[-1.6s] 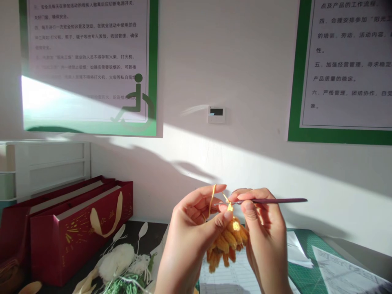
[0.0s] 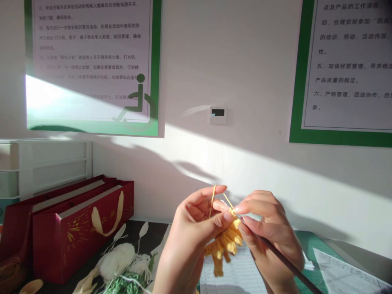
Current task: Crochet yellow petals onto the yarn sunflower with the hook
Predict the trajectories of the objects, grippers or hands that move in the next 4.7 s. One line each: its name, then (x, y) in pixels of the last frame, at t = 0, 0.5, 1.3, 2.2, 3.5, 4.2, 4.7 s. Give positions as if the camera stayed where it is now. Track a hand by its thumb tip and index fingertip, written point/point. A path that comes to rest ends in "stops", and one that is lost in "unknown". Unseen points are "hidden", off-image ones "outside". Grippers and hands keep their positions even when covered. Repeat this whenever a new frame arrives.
yellow crocheted sunflower: (225, 243) (228, 240) (223, 238) (217, 249) (231, 241) (232, 243) (234, 247)
purple-handled crochet hook: (276, 252) (293, 215) (251, 200) (287, 214) (279, 200) (297, 210) (295, 209)
left hand: (239, 212)/(226, 190) (237, 206)/(221, 183) (234, 202)/(222, 185) (238, 220)/(226, 187) (241, 211)/(232, 198) (240, 209)/(231, 196) (241, 218)/(232, 195)
right hand: (239, 222)/(240, 227) (265, 206)/(260, 210) (247, 196)/(243, 207) (268, 208)/(265, 212) (263, 201)/(262, 204) (267, 207)/(267, 209) (267, 208)/(266, 209)

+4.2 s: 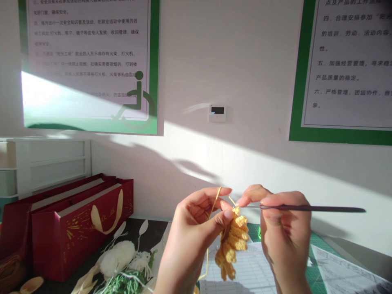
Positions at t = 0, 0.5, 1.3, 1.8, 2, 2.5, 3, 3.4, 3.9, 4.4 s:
yellow crocheted sunflower: (232, 242) (235, 246) (234, 245) (235, 244) (235, 244) (223, 244) (219, 234) (225, 238) (226, 241) (227, 249)
purple-handled crochet hook: (300, 208) (298, 207) (305, 213) (309, 255) (310, 255) (260, 247) (258, 242) (264, 199) (253, 245) (265, 203)
left hand: (241, 208)/(231, 194) (241, 216)/(233, 193) (241, 214)/(232, 194) (240, 215)/(230, 194) (242, 215)/(230, 191) (240, 209)/(229, 187) (235, 206)/(216, 178) (237, 209)/(221, 182) (243, 209)/(225, 184) (239, 218)/(230, 193)
right hand: (269, 205)/(269, 207) (269, 206)/(268, 207) (267, 211)/(264, 215) (261, 224)/(253, 233) (260, 223)/(255, 233) (245, 218)/(240, 224) (240, 213)/(236, 214) (257, 194)/(255, 209) (238, 216)/(234, 224) (266, 197)/(259, 211)

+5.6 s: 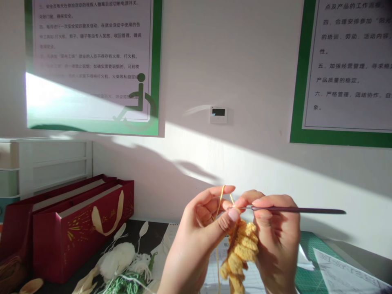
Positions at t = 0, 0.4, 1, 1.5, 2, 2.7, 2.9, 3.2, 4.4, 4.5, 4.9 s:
yellow crocheted sunflower: (239, 251) (231, 247) (236, 250) (239, 253) (234, 250) (229, 244) (227, 239) (227, 236) (231, 241) (229, 238) (242, 257)
purple-handled crochet hook: (288, 210) (283, 215) (281, 202) (281, 201) (288, 205) (300, 250) (261, 248) (284, 250) (279, 218) (263, 255) (291, 230)
left hand: (242, 210)/(233, 191) (241, 211)/(229, 193) (246, 218)/(235, 195) (250, 227)/(239, 195) (246, 223)/(235, 196) (248, 219)/(231, 188) (248, 211)/(226, 183) (241, 208)/(211, 170) (245, 209)/(214, 170) (247, 211)/(214, 171) (256, 225)/(220, 171)
right hand: (259, 206)/(260, 208) (252, 208)/(252, 211) (265, 203)/(263, 207) (266, 204)/(264, 207) (268, 208)/(267, 211) (246, 227)/(250, 225) (242, 221)/(240, 219) (242, 219)/(244, 218) (247, 207)/(250, 217) (241, 218)/(240, 226) (260, 221)/(260, 225)

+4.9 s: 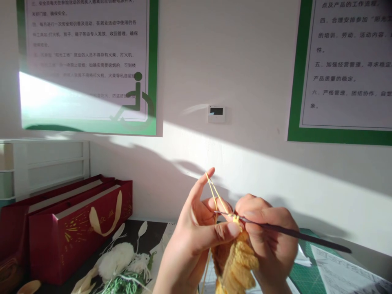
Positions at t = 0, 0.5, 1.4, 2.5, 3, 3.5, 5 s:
yellow crocheted sunflower: (235, 259) (228, 253) (232, 247) (237, 227) (237, 229) (239, 230) (229, 234)
purple-handled crochet hook: (283, 231) (258, 203) (269, 199) (287, 199) (290, 207) (304, 218) (289, 202)
left hand: (247, 227)/(215, 172) (246, 224)/(209, 167) (238, 218)/(210, 175) (249, 221)/(218, 171) (242, 208)/(213, 171) (264, 225)/(216, 170) (249, 215)/(214, 176)
right hand: (252, 222)/(253, 226) (256, 195)/(252, 216) (257, 201)/(254, 204) (278, 196)/(277, 201) (275, 203)/(274, 206) (283, 211)/(281, 212) (271, 201)/(269, 205)

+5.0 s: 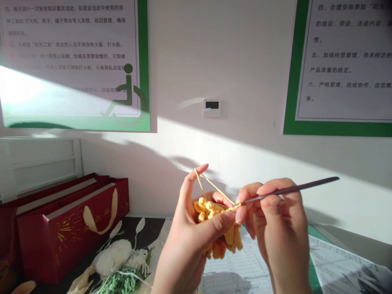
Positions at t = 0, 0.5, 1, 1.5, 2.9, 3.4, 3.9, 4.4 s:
yellow crocheted sunflower: (219, 229) (218, 230) (220, 231) (219, 230) (211, 228) (212, 228) (205, 222) (205, 220)
purple-handled crochet hook: (285, 191) (284, 192) (285, 194) (298, 199) (264, 252) (277, 247) (253, 249) (271, 192)
left hand: (240, 206)/(204, 167) (239, 212)/(202, 170) (240, 213)/(203, 171) (237, 211)/(202, 169) (231, 207)/(190, 164) (235, 207)/(179, 158) (230, 199)/(170, 155) (228, 199)/(176, 148)
right hand: (265, 190)/(263, 195) (263, 192)/(260, 196) (266, 194)/(265, 199) (271, 201)/(267, 205) (232, 223)/(234, 221) (239, 223)/(240, 228) (236, 224)/(231, 223) (259, 187)/(252, 201)

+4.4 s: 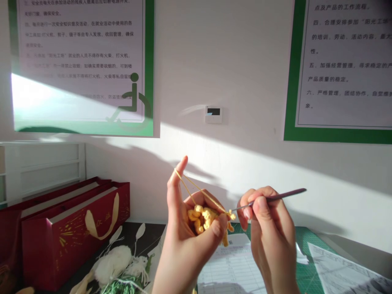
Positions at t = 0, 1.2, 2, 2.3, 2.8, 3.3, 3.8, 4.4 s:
yellow crocheted sunflower: (211, 225) (211, 230) (219, 243) (213, 232) (212, 229) (212, 231) (214, 231) (216, 232)
purple-handled crochet hook: (267, 201) (248, 252) (275, 213) (246, 202) (257, 202) (264, 200) (278, 204) (281, 261)
left hand: (230, 207)/(184, 161) (232, 207)/(186, 171) (239, 233)/(199, 164) (241, 219)/(191, 164) (238, 215)/(190, 166) (239, 224)/(197, 169) (238, 226)/(201, 171) (236, 224)/(203, 171)
right hand: (257, 196)/(251, 209) (236, 225)/(231, 237) (275, 206)/(266, 219) (243, 201)/(237, 213) (248, 202)/(244, 206) (253, 199)/(250, 204) (259, 205)/(257, 210) (249, 249)/(248, 239)

